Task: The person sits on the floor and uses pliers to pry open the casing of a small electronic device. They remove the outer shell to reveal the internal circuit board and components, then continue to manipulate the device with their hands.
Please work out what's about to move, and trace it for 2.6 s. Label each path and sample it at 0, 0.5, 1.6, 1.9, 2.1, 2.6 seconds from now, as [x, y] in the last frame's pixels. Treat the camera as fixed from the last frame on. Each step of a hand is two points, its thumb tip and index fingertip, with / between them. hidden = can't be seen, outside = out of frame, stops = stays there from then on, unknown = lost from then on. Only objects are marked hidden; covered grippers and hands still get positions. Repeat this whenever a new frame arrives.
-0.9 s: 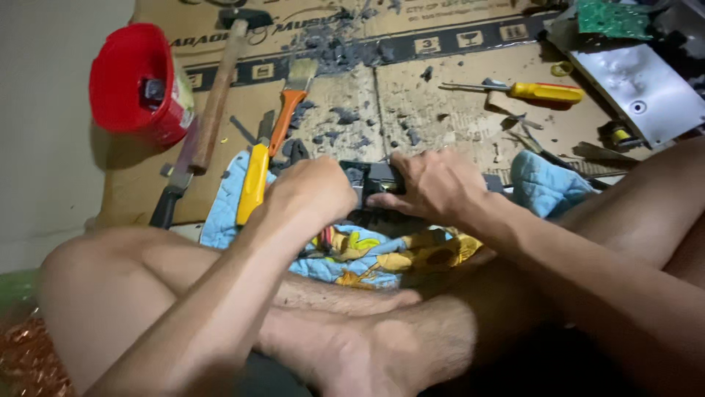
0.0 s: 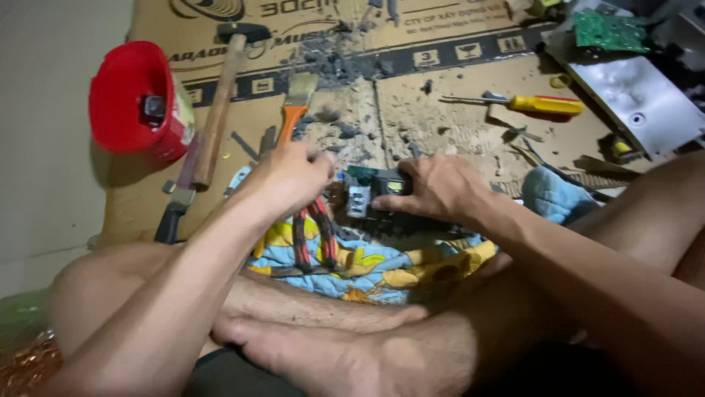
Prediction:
black electronic device with exposed circuit board: [388, 196] [394, 187] [413, 221] [414, 219] [409, 210] [407, 209]
paintbrush with orange handle: [294, 108] [294, 108] [344, 85] [390, 114] [430, 97] [346, 151]
left hand: [325, 159]/[327, 179] [289, 220]/[289, 228] [338, 100]/[330, 106] [381, 122]/[378, 125] [398, 95]/[392, 97] [328, 145]/[336, 148]
right hand: [374, 210]/[413, 190] [391, 217]/[405, 165] [429, 250]/[423, 204] [427, 248]/[422, 201] [422, 235]/[420, 190] [402, 237]/[408, 184]

